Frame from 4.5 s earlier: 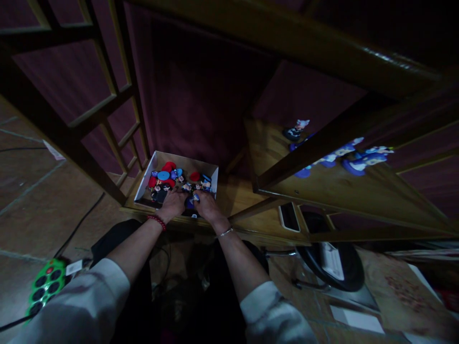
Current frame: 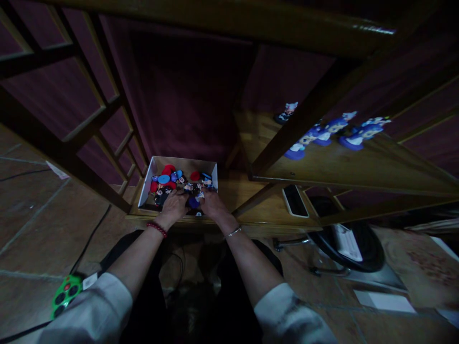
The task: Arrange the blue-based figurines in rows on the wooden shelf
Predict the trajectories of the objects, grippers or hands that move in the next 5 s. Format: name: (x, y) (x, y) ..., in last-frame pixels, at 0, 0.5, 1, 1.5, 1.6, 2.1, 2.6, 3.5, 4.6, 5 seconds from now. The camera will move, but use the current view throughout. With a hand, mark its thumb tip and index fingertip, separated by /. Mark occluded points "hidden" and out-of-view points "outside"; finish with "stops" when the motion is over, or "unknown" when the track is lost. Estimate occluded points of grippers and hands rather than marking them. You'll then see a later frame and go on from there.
right hand: (201, 199)/(200, 193) (197, 197)/(195, 191) (198, 197)/(197, 189) (200, 197)/(196, 190) (200, 198)/(196, 190) (196, 200)/(193, 192) (194, 201)/(190, 193) stops

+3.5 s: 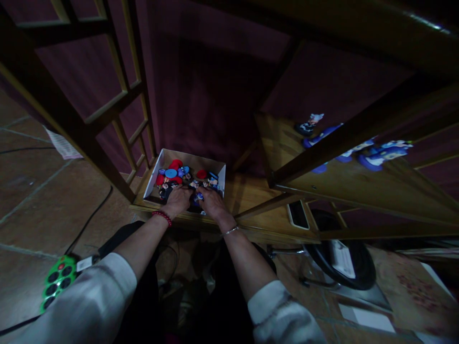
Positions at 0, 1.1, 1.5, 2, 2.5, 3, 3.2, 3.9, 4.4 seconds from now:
left hand: (189, 200)/(193, 198) (189, 200)/(193, 196) (189, 199)/(194, 196) (187, 199)/(194, 196) (188, 198)/(194, 196) (189, 200)/(195, 196) (188, 200)/(194, 196) (188, 199)/(193, 197) (193, 199)/(199, 191)
right hand: (200, 201)/(195, 192) (199, 201)/(196, 195) (199, 200)/(197, 194) (199, 199)/(199, 194) (199, 199)/(197, 192) (201, 200)/(195, 190) (200, 200)/(195, 191) (203, 198)/(201, 193) (206, 197)/(204, 190)

